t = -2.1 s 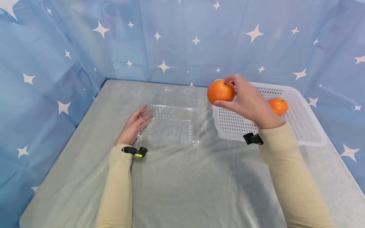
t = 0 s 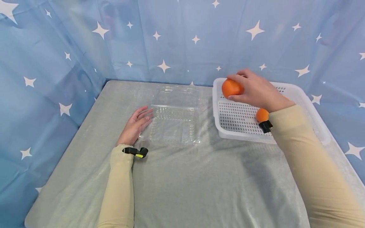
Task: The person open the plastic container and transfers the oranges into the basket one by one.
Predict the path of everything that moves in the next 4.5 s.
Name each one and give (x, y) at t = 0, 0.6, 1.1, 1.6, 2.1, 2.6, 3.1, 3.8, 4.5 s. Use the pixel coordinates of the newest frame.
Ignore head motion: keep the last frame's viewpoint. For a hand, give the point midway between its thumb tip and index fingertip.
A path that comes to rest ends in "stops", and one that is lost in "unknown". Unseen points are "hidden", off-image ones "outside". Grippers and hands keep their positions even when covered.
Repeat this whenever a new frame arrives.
orange: (233, 89) (234, 88) (233, 88) (233, 90) (229, 91) (232, 95) (233, 98) (234, 103) (235, 102)
right hand: (232, 89) (234, 88) (233, 89) (234, 87) (232, 87) (235, 91) (235, 95) (235, 100) (236, 99)

